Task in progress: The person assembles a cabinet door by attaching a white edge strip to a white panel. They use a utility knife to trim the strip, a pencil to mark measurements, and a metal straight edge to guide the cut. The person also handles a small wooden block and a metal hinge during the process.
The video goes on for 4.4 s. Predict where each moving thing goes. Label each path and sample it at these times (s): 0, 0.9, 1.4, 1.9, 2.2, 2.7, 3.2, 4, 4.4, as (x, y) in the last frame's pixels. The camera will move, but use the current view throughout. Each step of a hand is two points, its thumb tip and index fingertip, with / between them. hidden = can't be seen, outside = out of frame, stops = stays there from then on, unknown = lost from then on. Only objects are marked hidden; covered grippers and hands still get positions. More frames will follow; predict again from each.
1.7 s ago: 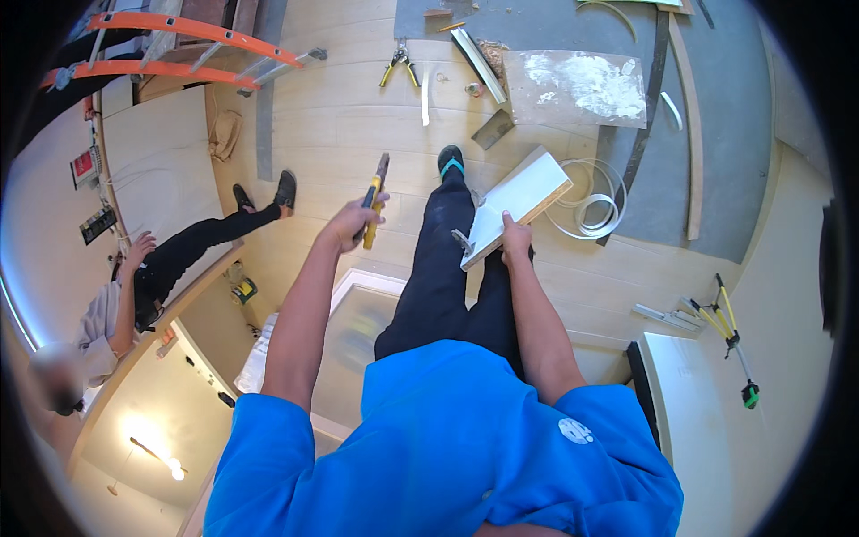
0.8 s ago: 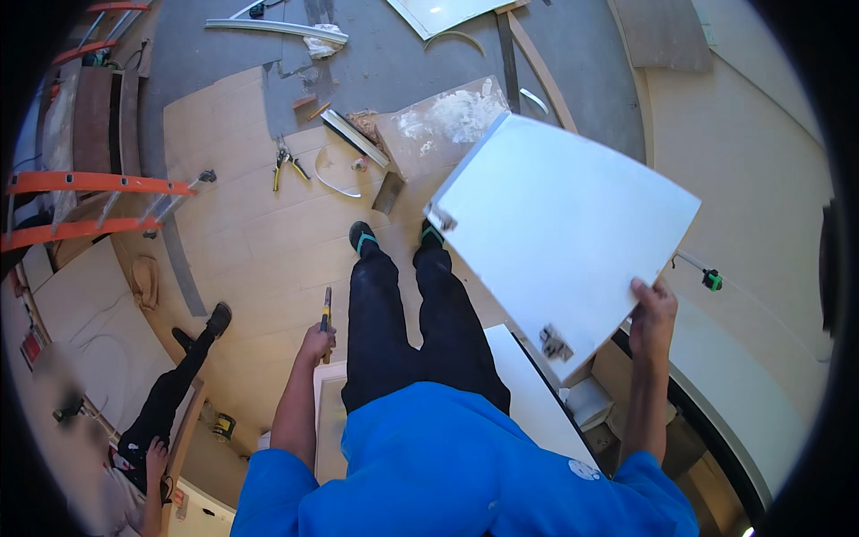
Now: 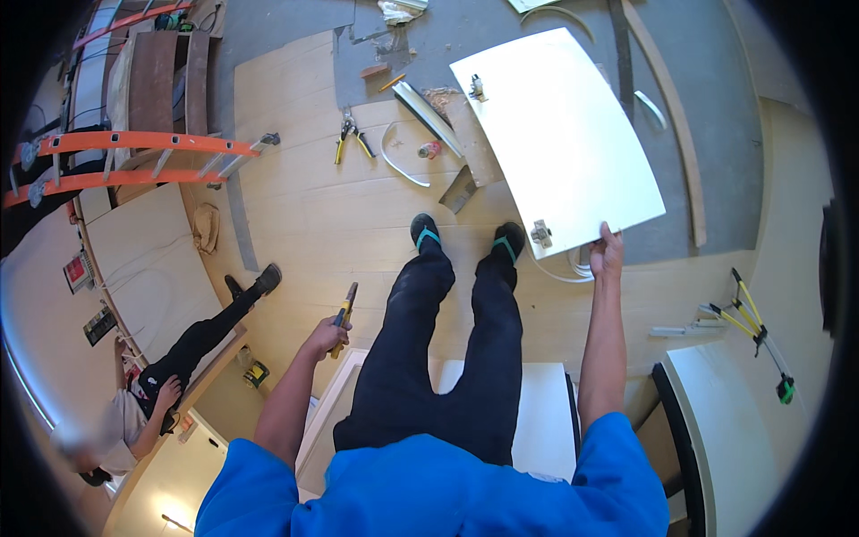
white cabinet door panel with hinges: (561, 138) (577, 130) (553, 123) stops
yellow-handled pliers: (344, 315) (375, 179) (368, 186) (368, 186) (368, 186) (368, 186) (368, 186) (372, 176) (375, 172)
left hand: (347, 336)/(349, 327) (378, 205)/(374, 186) (404, 117)/(405, 113) (413, 114)/(419, 95) (414, 104)/(421, 95) (406, 105)/(404, 101) (401, 80)/(404, 84) (412, 146)/(415, 146) (368, 173)/(367, 182)
right hand: (606, 221)/(608, 211) (613, 224)/(607, 234) (626, 195)/(642, 191) (658, 213)/(665, 211) (630, 193)/(641, 196) (633, 180)/(647, 186) unknown

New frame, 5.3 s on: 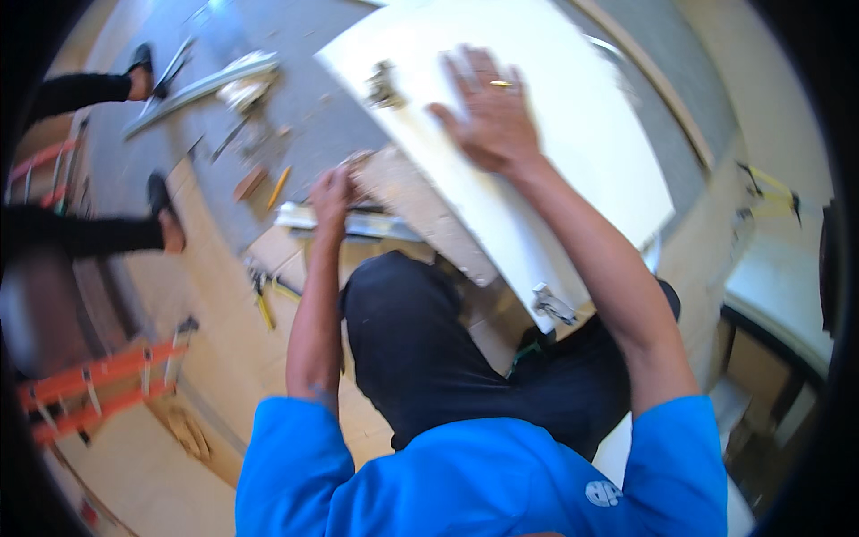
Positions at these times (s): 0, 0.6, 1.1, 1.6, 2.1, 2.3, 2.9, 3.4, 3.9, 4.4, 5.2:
white cabinet door panel with hinges: (517, 141) (531, 150) (524, 133) (679, 117) (556, 154) (541, 156) (562, 132) (484, 121) (472, 124) (539, 150) (535, 150)
left hand: (348, 161)/(356, 168) (322, 63)/(337, 66) (335, 50)/(351, 43) outside (301, 74)/(353, 61) (291, 49)/(348, 29) (300, 77)/(329, 60) (284, 93)/(303, 79) (278, 91)/(282, 83) (628, 176)/(634, 158) (622, 228)/(622, 199)
right hand: (437, 106)/(454, 54) (619, 126)/(635, 121) (656, 161)/(633, 153) (787, 290)/(784, 228) (733, 262)/(703, 219) (676, 258)/(654, 233) (638, 228)/(648, 198) (579, 215)/(608, 186) (678, 213)/(681, 210) (688, 158)/(652, 153) (685, 159)/(653, 157)

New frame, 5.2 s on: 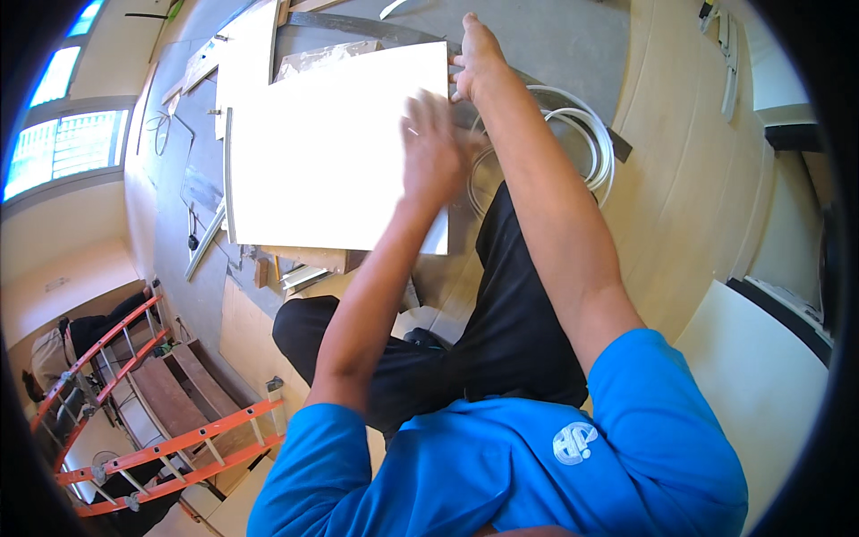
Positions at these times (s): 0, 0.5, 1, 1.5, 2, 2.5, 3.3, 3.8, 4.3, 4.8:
long aluminum profile strip: (205, 242) (205, 242) (205, 242) (205, 242) (205, 242) (205, 242) (182, 287) (263, 165) (406, 142) (414, 159)
left hand: (466, 140)/(446, 115) (436, 211)/(427, 170) (412, 307)/(418, 270) (289, 317)/(297, 321) (247, 206)/(248, 205) (230, 171)/(235, 179) (174, 319)/(178, 315) (315, 284)/(326, 284) (411, 270)/(415, 280) (409, 275)/(398, 262)
right hand: (469, 14)/(470, 41) (482, 7)/(472, 31) (377, 60)/(395, 26) (299, 173)/(285, 138) (252, 177)/(249, 140) unknown

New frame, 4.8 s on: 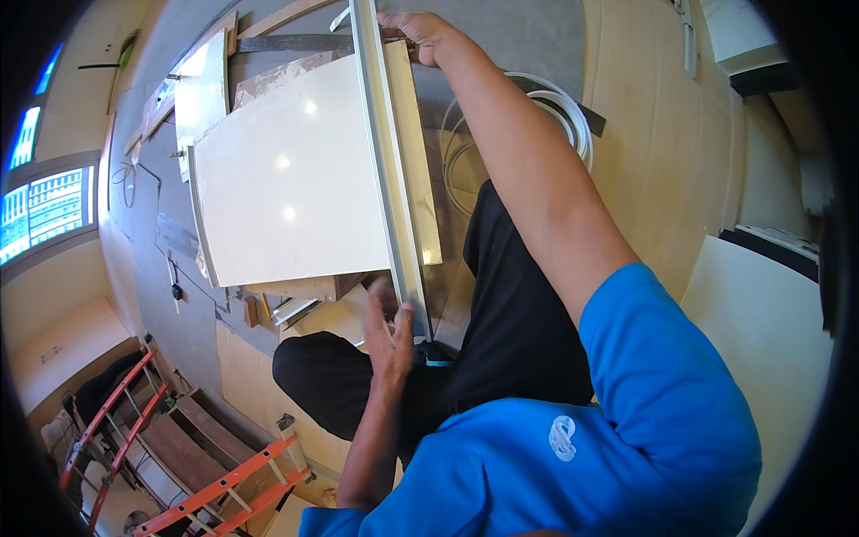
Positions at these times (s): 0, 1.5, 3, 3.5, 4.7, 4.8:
long aluminum profile strip: (391, 168) (401, 170) (407, 194) (403, 153) (461, 112) (452, 118)
left hand: (408, 295)/(392, 283) (434, 238)/(413, 219) (439, 280)/(423, 241) (444, 273)/(413, 245) (268, 353)/(272, 348) (278, 346)/(282, 343)
right hand: (371, 2)/(363, 18) (378, 5)/(357, 33) (384, 12)/(373, 29) (414, 4)/(410, 24) (458, 47)/(484, 60) (452, 46)/(486, 54)

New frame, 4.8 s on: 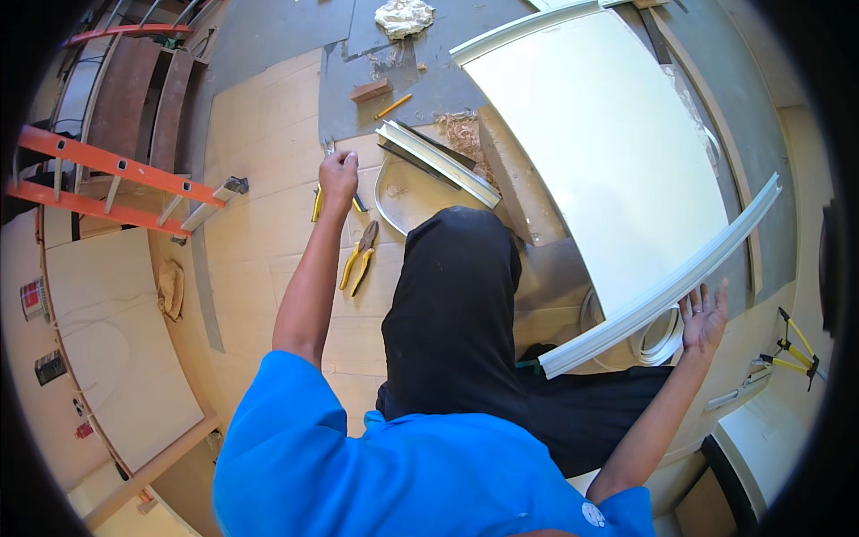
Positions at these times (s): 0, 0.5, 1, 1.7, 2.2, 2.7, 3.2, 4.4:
long aluminum profile strip: (678, 285) (716, 258) stops
left hand: (360, 150)/(361, 151) (404, 91)/(401, 92) (409, 82)/(410, 84) (371, 354)/(359, 341) outside (671, 490)/(663, 493) (732, 474)/(731, 477) (803, 313)/(798, 311)
right hand: (729, 284)/(712, 287) (756, 331)/(754, 323) (699, 375)/(697, 371) outside (734, 511)/(732, 504) unknown

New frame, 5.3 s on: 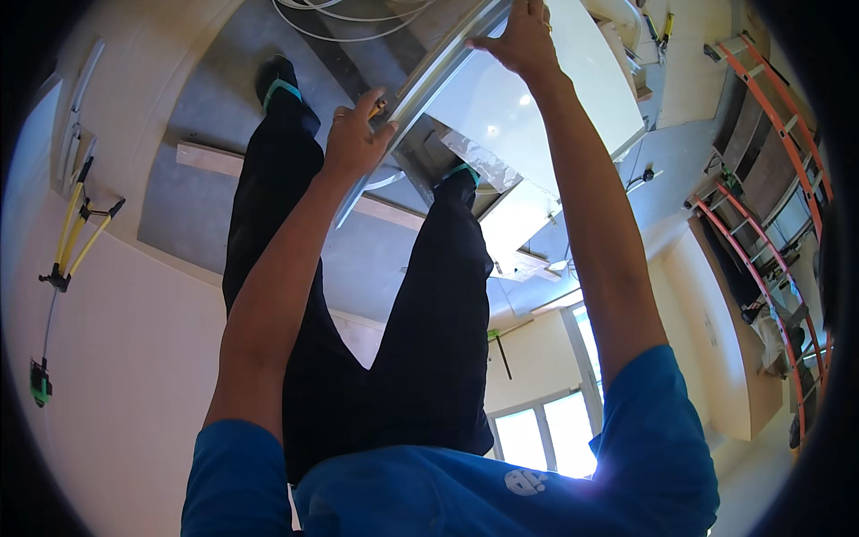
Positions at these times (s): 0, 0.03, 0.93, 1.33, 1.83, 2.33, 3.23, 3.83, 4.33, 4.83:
long aluminum profile strip: (423, 87) (421, 87) (469, 30) (464, 33) (460, 39) (468, 35) (444, 59) (453, 46) (478, 23) (480, 22)
yellow-orange pencil: (378, 106) (379, 108) (386, 117) (391, 116) (393, 114) (392, 117) (391, 116) (349, 50) outside outside
left hand: (392, 127)/(380, 92) (393, 128)/(382, 93) (391, 118)/(396, 87) (390, 118)/(396, 86) (392, 116)/(397, 85) (392, 119)/(396, 87) (396, 114)/(398, 90) (341, 34)/(357, 44) outside outside

